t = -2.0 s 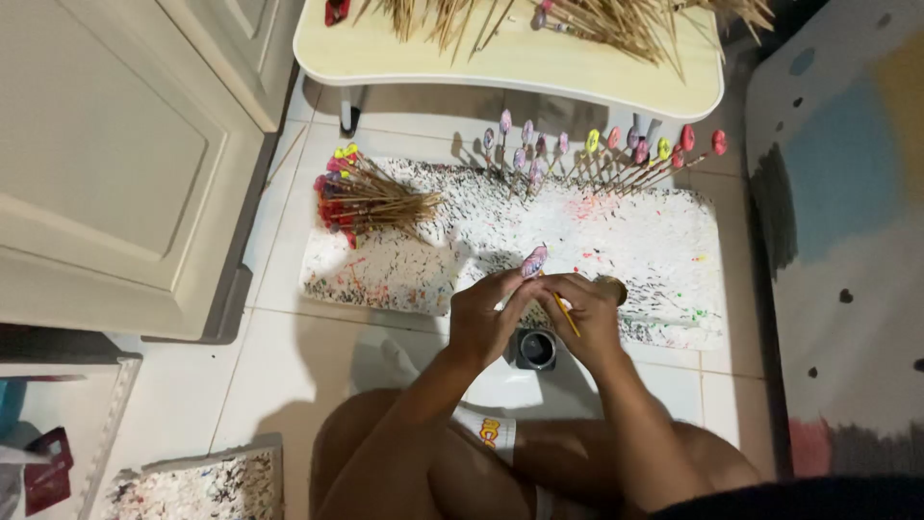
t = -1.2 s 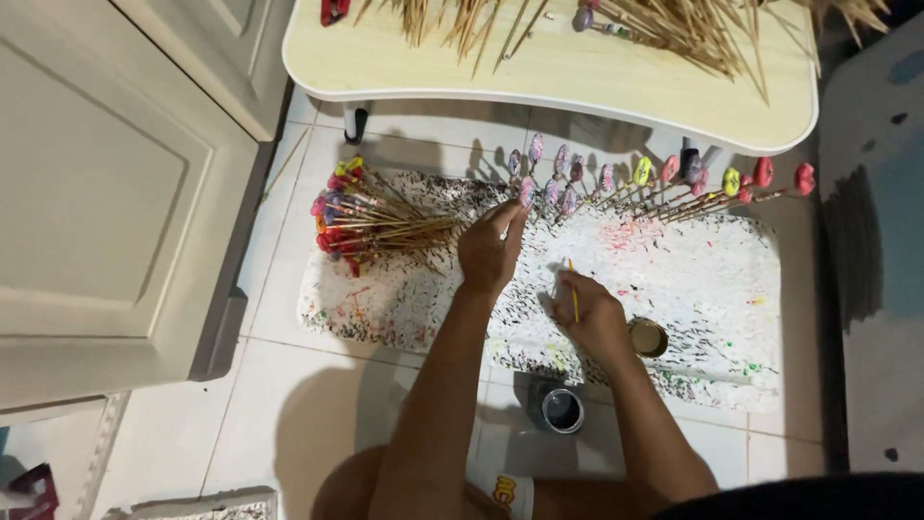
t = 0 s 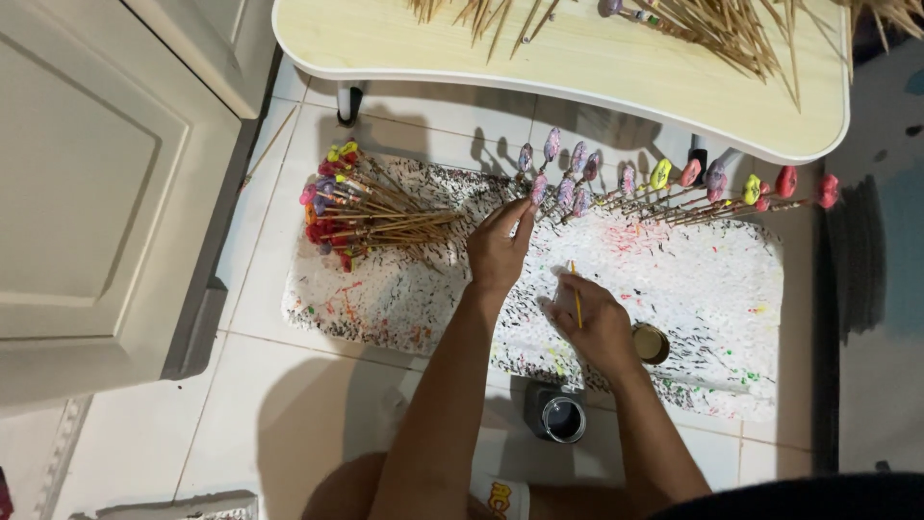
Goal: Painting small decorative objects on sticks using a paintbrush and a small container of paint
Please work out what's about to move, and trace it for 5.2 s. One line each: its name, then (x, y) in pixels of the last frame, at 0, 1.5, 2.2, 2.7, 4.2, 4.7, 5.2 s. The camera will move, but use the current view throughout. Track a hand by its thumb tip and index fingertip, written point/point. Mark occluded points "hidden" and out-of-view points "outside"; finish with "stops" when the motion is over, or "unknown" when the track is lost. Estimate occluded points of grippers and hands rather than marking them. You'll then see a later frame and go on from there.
lilac ornament on a stick: (539, 189) (529, 213) stops
lilac ornament on a stick: hidden hidden hidden outside outside (564, 416) (555, 364)
yellow paintbrush: (577, 296) (604, 294) (600, 323) (561, 404) outside (617, 437) (589, 439)
left hand: (530, 212)/(535, 204) (542, 264)/(539, 264) (567, 310)/(567, 315) (464, 470)/(464, 477) outside (559, 397)/(543, 425) (535, 382)/(560, 361)
right hand: (549, 315)/(562, 280) (609, 313)/(595, 296) (598, 342)/(588, 322) (552, 396)/(532, 403) outside (607, 435)/(600, 435) (583, 446)/(578, 436)

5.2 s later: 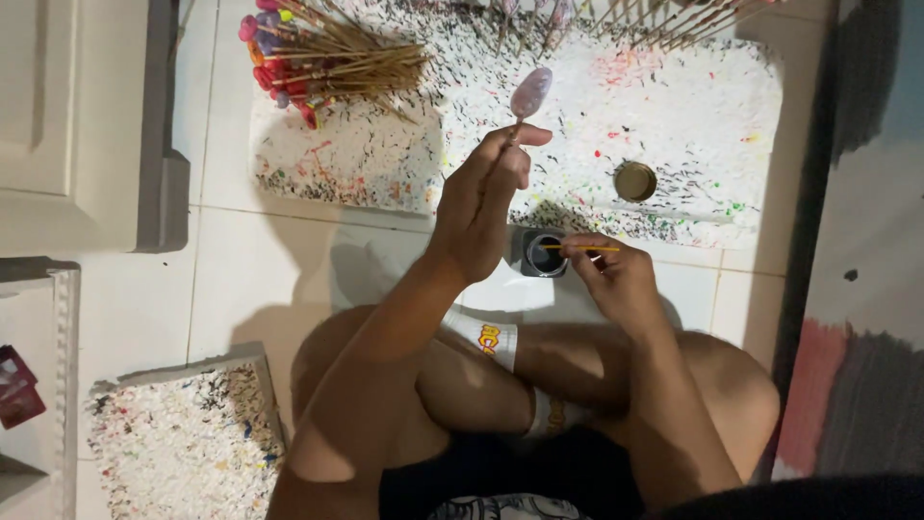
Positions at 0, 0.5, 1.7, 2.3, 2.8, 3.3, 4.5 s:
lilac ornament on a stick: (530, 92) (532, 121) (616, 116) (616, 125) (610, 133) (616, 136) (530, 25)
yellow paintbrush: (579, 247) (583, 248) (753, 144) (735, 161) (732, 162) (744, 152) (568, 197)
left hand: (512, 153)/(544, 133) (512, 165)/(551, 150) (591, 143)/(620, 153) (587, 155)/(613, 177) (582, 159)/(618, 173) (585, 161)/(619, 179) (522, 87)/(554, 99)
right hand: (573, 254)/(568, 245) (573, 252)/(569, 245) (702, 151)/(704, 135) (680, 163)/(671, 159) (676, 159)/(665, 158) (688, 146)/(679, 145) (540, 271)/(553, 219)

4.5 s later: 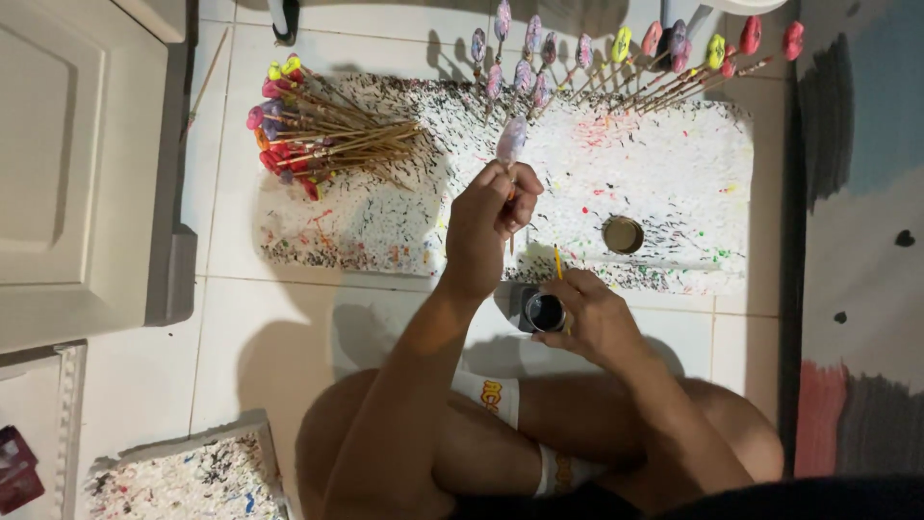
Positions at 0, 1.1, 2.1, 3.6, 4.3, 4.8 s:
lilac ornament on a stick: (511, 142) (536, 142) (565, 147) (577, 198) (567, 169) (541, 135)
yellow paintbrush: (559, 266) (631, 216) (629, 210) (692, 237) (701, 243) (610, 213)
small jar of black paint: (543, 311) (593, 199) stops
left hand: (508, 181)/(538, 190) (522, 180)/(551, 190) (549, 192)/(564, 190) (582, 206)/(600, 221) (558, 194)/(573, 199) (525, 177)/(561, 173)
right hand: (536, 339)/(545, 287) (628, 226)/(603, 190) (621, 216)/(613, 214) (649, 230)/(635, 228) (690, 238)/(631, 230) (598, 222)/(594, 222)

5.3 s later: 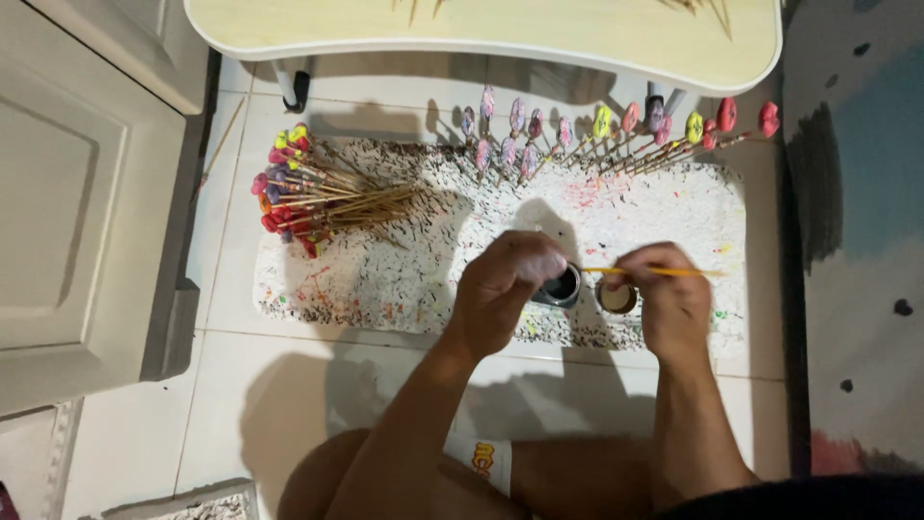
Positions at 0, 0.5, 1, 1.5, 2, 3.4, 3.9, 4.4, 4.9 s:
lilac ornament on a stick: (541, 267) (558, 283) (555, 276) (555, 279) (559, 285) (566, 267) (571, 276) (572, 275) (569, 268)
yellow paintbrush: (650, 270) (677, 334) (653, 331) (663, 327) (677, 321) (692, 328) (669, 330) (659, 335) (641, 347)
left hand: (542, 267)/(559, 263) (574, 284)/(591, 276) (568, 301)/(586, 271) (575, 289)/(588, 273) (582, 290)/(594, 283) (587, 288)/(601, 278) (592, 302)/(611, 287) (579, 306)/(600, 283) (575, 296)/(590, 267)
right hand: (639, 267)/(627, 270) (634, 329)/(628, 318) (609, 318)/(606, 308) (619, 312)/(615, 304) (638, 301)/(631, 296) (658, 309)/(651, 302) (631, 313)/(629, 305) (615, 318)/(614, 308) (596, 333)/(595, 325)

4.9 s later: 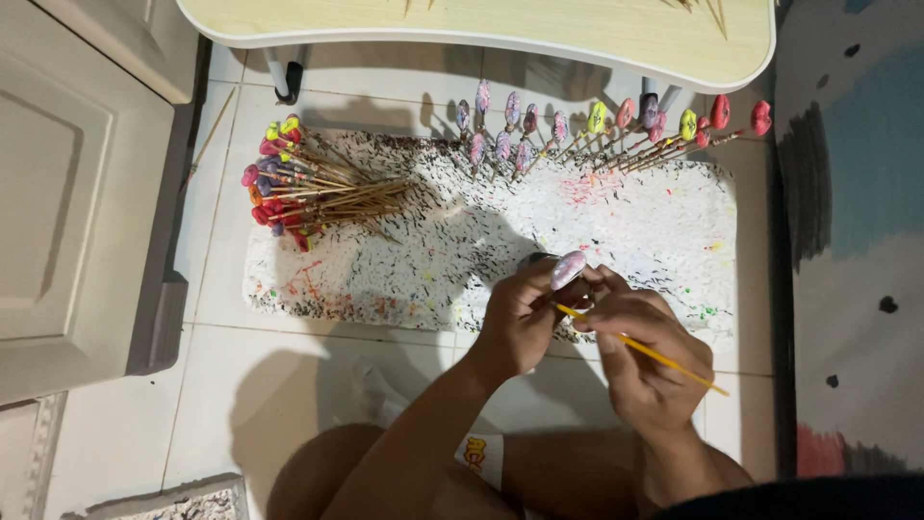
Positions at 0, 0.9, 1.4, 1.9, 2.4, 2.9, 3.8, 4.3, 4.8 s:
lilac ornament on a stick: (567, 269) (585, 290) (591, 276) (595, 279) (596, 280) stops
yellow paintbrush: (640, 348) (700, 373) (698, 367) (691, 364) (692, 361) (702, 365) stops
left hand: (573, 297)/(589, 268) (555, 310)/(570, 318) (566, 302)/(564, 321) (567, 305)/(572, 320) (568, 307)/(572, 321) (563, 306)/(570, 322) (568, 310)/(566, 327) stops
right hand: (595, 334)/(594, 326) (646, 349)/(644, 341) (640, 336)/(640, 331) (632, 337)/(631, 327) (634, 330)/(636, 319) (645, 336)/(644, 329) (640, 327)/(642, 319) (644, 336)/(642, 331) (644, 329)/(646, 321)

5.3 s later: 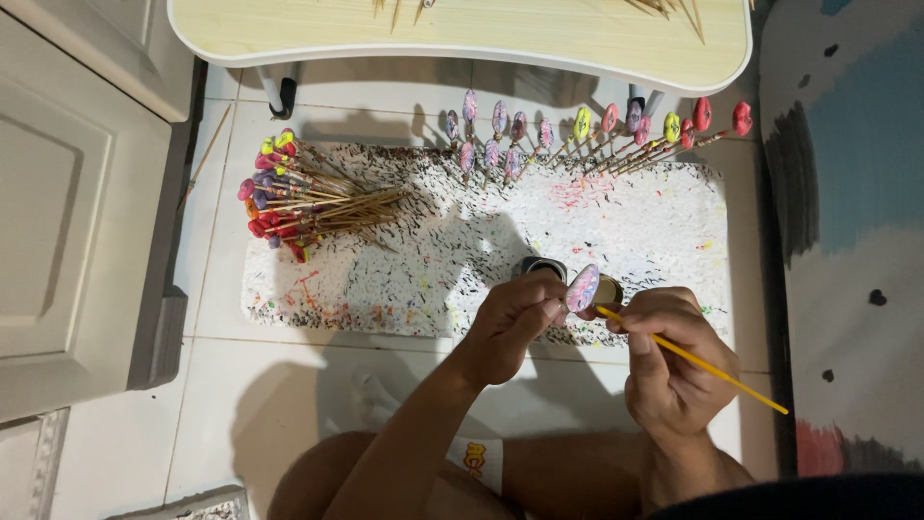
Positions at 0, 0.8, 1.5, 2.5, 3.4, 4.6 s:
lilac ornament on a stick: (582, 287) (580, 290) (579, 292) (582, 294) (574, 291) (576, 344)
yellow paintbrush: (690, 358) (697, 354) (694, 350) (697, 350) (718, 351) (693, 368)
left hand: (551, 311)/(560, 324) (551, 309)/(581, 320) (552, 309)/(566, 325) (552, 309)/(578, 315) stops
right hand: (632, 329)/(632, 324) (639, 326)/(643, 318) (644, 322)/(642, 312) (644, 321)/(644, 313) (670, 328)/(676, 320) (630, 343)/(627, 340)

